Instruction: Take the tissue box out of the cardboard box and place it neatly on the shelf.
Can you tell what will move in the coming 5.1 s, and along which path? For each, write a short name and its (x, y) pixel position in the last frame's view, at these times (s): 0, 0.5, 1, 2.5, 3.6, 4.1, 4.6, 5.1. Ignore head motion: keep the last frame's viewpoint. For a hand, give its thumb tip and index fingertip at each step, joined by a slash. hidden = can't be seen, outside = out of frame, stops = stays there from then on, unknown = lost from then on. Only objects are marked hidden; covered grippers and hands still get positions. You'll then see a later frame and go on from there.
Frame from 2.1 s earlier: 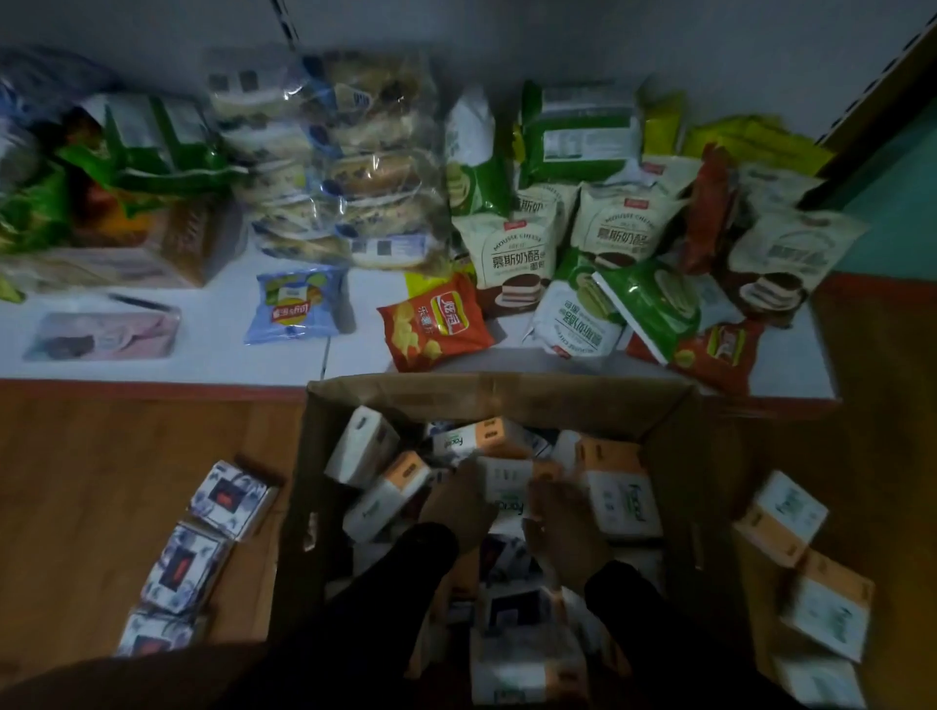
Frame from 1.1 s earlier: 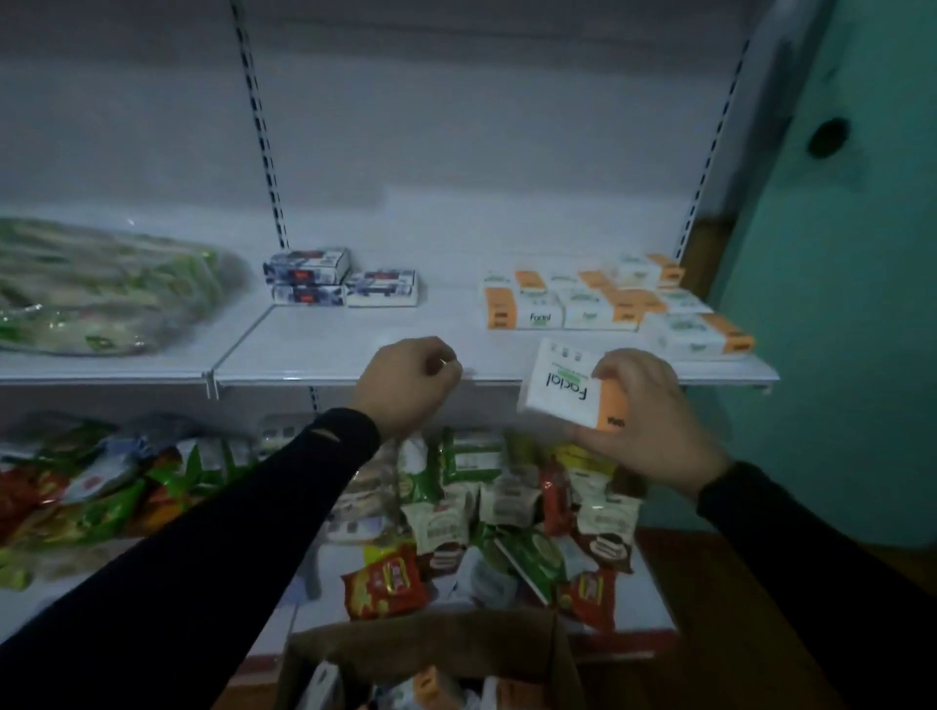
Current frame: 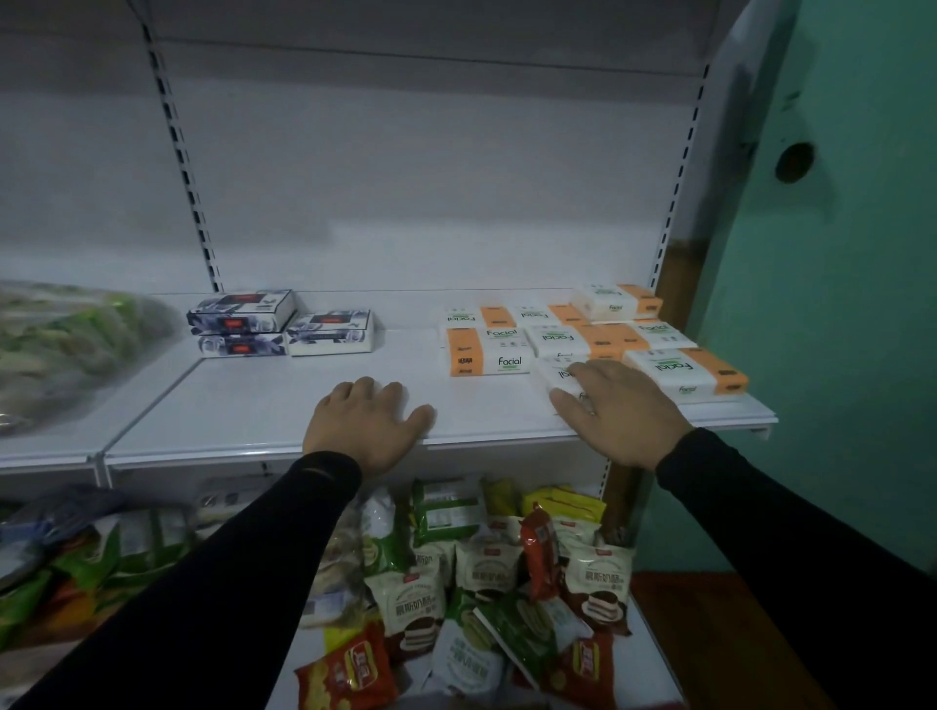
white and orange tissue pack: hidden hidden hidden outside (493, 400) (492, 386) stops
left hand: (427, 405)/(400, 406) (428, 406)/(400, 404) (427, 412)/(407, 396) outside (468, 426)/(453, 386) (391, 407)/(374, 418) (392, 408)/(378, 410) (393, 409)/(381, 402)
right hand: (556, 389)/(572, 371) (555, 392)/(577, 364) (560, 432)/(568, 399) outside (522, 413)/(530, 374) (478, 411)/(494, 381) (463, 403)/(485, 365) (464, 403)/(486, 368)

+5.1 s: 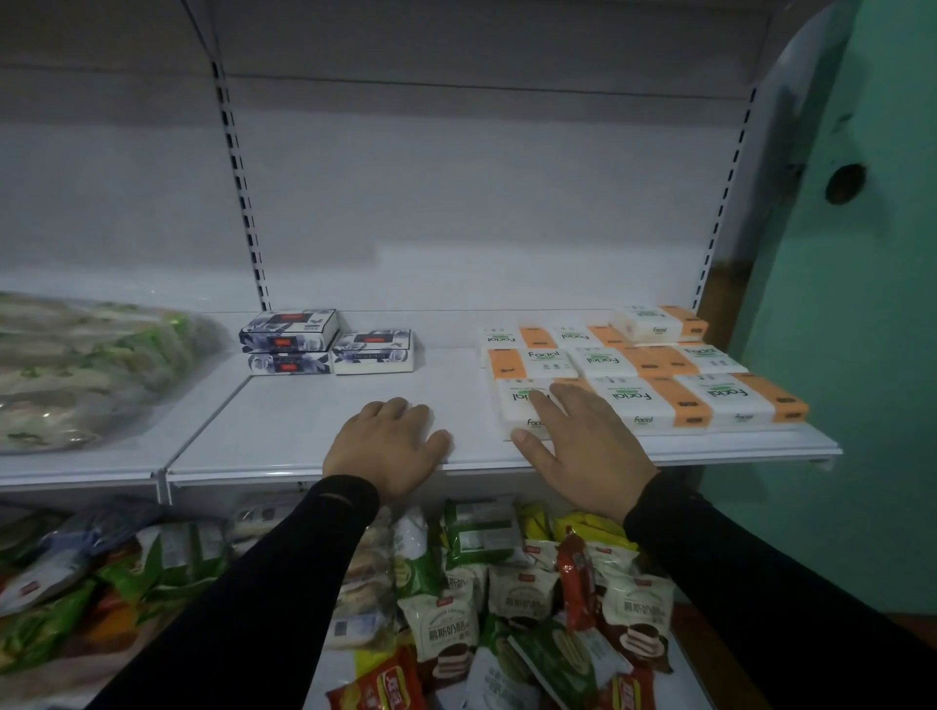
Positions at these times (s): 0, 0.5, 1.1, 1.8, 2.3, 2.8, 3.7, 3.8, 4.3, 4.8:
white and orange tissue pack: hidden hidden hidden outside outside outside (682, 363) (692, 343) (690, 339) (685, 336)
left hand: (443, 432)/(427, 423) (443, 431)/(426, 424) (440, 451)/(421, 432) outside outside outside (495, 397)/(470, 387) (471, 398)/(450, 402) (479, 415)/(458, 419) (480, 413)/(458, 420)
right hand: (519, 428)/(534, 391) (529, 427)/(535, 390) (542, 573)/(538, 519) outside outside outside (645, 408)/(687, 363) (658, 378)/(703, 343) (659, 348)/(704, 343) (667, 343)/(698, 336)

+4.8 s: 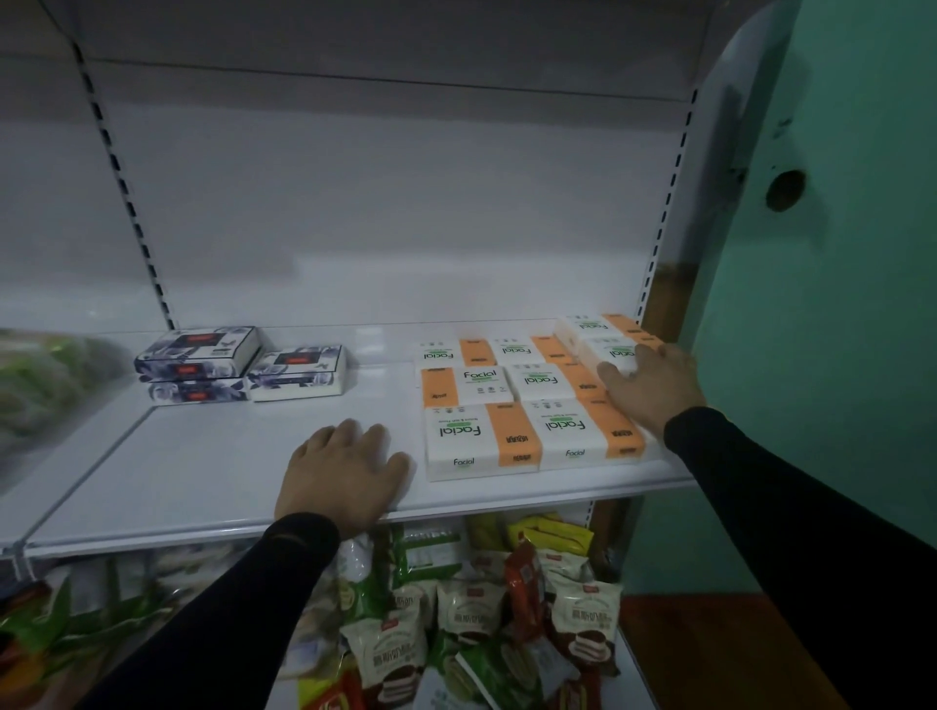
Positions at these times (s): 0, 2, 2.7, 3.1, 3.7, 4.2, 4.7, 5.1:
white and orange tissue pack: hidden outside outside (478, 706) (679, 402) (664, 393) stops
left hand: (403, 450)/(382, 456) outside outside (422, 631)/(418, 612) (400, 483)/(370, 465) (399, 481)/(371, 459) (399, 483)/(371, 457) (404, 487)/(368, 484)
right hand: (605, 363)/(639, 352) outside outside outside/(491, 693) (662, 435)/(716, 387) (640, 411)/(696, 380) (637, 409)/(697, 377) (655, 407)/(698, 376)

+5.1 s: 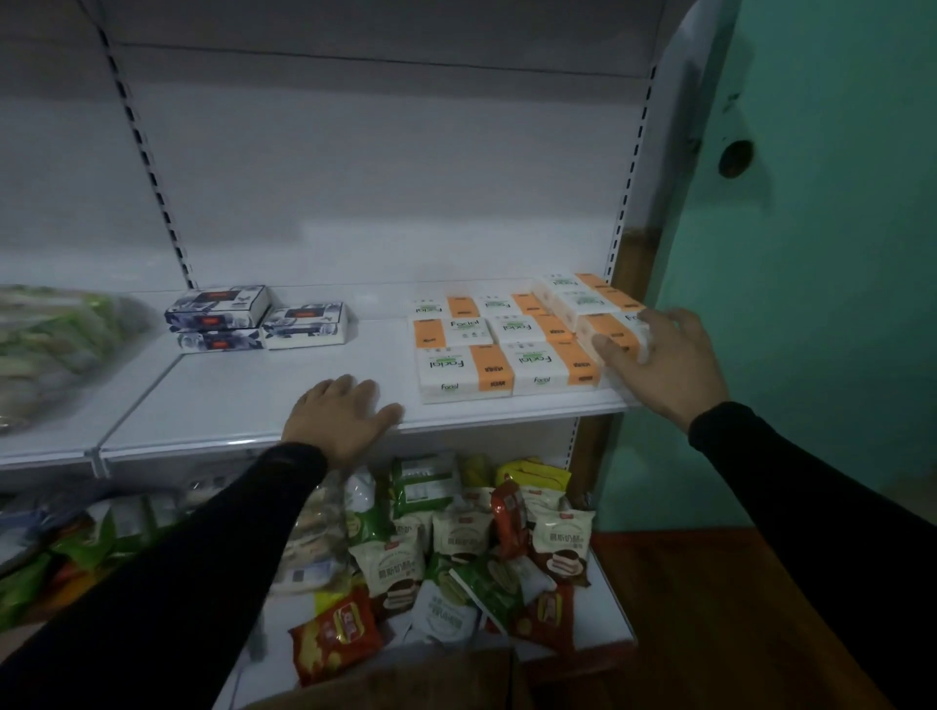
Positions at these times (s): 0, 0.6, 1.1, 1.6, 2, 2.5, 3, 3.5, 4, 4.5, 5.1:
white and orange tissue pack: outside outside outside outside (455, 695) (496, 460) (531, 316) (515, 299) (514, 293) stops
left hand: (402, 405)/(372, 409) (381, 649)/(378, 611) outside/(453, 698) outside (424, 706)/(414, 701) (418, 484)/(406, 497) (377, 382)/(357, 384) (379, 380)/(357, 388) (380, 380)/(360, 387) (379, 380)/(359, 388) (376, 547)/(362, 503)
right hand: (601, 336)/(642, 315) (478, 657)/(486, 604) outside outside outside/(462, 707) (446, 519)/(508, 441) (498, 335)/(543, 300) (476, 298)/(512, 286) (469, 297)/(492, 305) (471, 282)/(490, 276) (454, 520)/(465, 469)

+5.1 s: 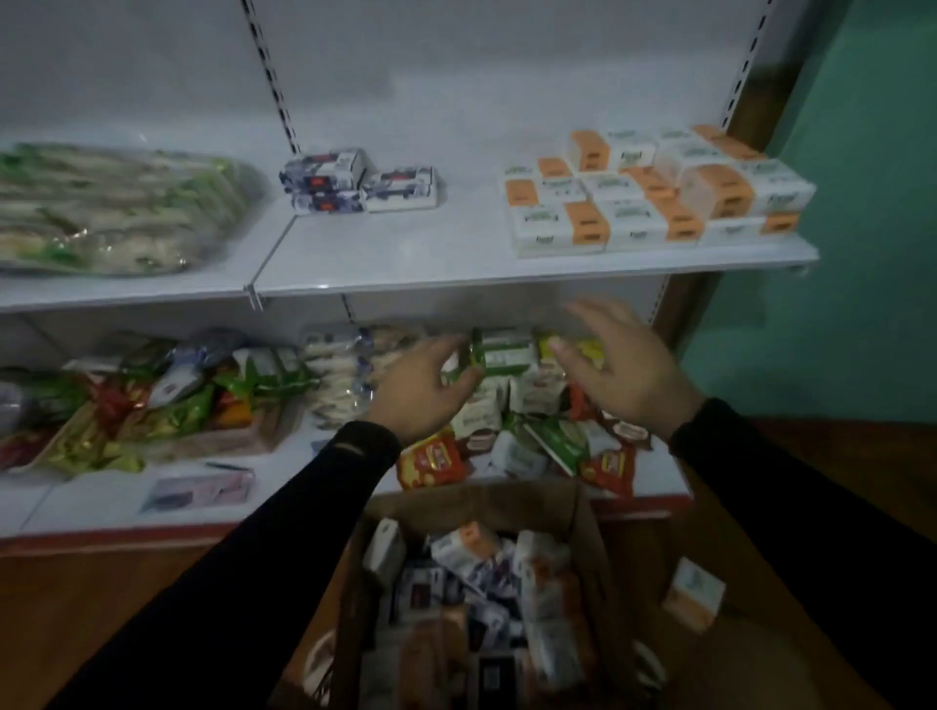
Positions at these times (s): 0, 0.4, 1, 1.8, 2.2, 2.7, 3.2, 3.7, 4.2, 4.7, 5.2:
white and orange tissue pack: (559, 653) (559, 653) (546, 651) (564, 402) (632, 198) (625, 169) (623, 171) (623, 165) stops
left hand: (482, 364)/(466, 334) (501, 559)/(490, 525) (537, 629)/(522, 615) (516, 393)/(504, 381) (468, 243)/(449, 222) (465, 241)/(443, 250) (465, 241)/(446, 249) (466, 239)/(447, 248) (467, 278)/(452, 259) (453, 534)/(450, 510) (448, 561)/(435, 529)
right hand: (553, 341)/(561, 306) (511, 543)/(531, 542) (559, 650)/(560, 633) (546, 445)/(580, 389) (610, 229)/(655, 181) (594, 160)/(637, 148) (603, 174)/(613, 165) (597, 153)/(613, 146) (594, 257)/(598, 227) (514, 522)/(520, 499) (463, 536)/(471, 533)

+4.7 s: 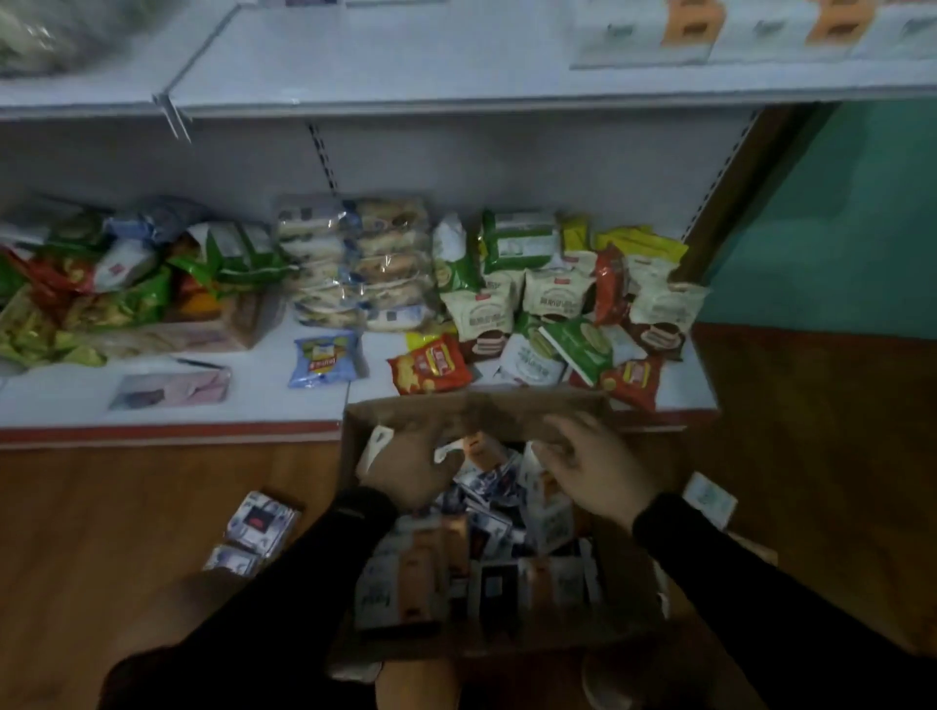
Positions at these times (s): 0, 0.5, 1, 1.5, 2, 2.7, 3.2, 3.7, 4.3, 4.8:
white and orange tissue pack: (471, 452) (461, 450) (495, 437) (686, 94) outside outside outside stops
white and orange tissue pack: (376, 449) (376, 449) (376, 449) (376, 449) (376, 449) (376, 449) (376, 449) (376, 449) (380, 451) (404, 473)
left hand: (461, 451)/(456, 422) (450, 472)/(435, 438) (470, 436)/(470, 420) (611, 92)/(589, 98) (502, 43)/(465, 25) (511, 45)/(469, 62) (488, 11)/(466, 68) (427, 379)/(412, 345) (402, 477)/(376, 440) (392, 489)/(399, 479)
right hand: (535, 440)/(540, 413) (467, 447)/(475, 444) (510, 418)/(512, 400) (616, 223)/(724, 20) outside outside outside (554, 396)/(559, 349) (405, 432)/(408, 424) (402, 455)/(413, 461)

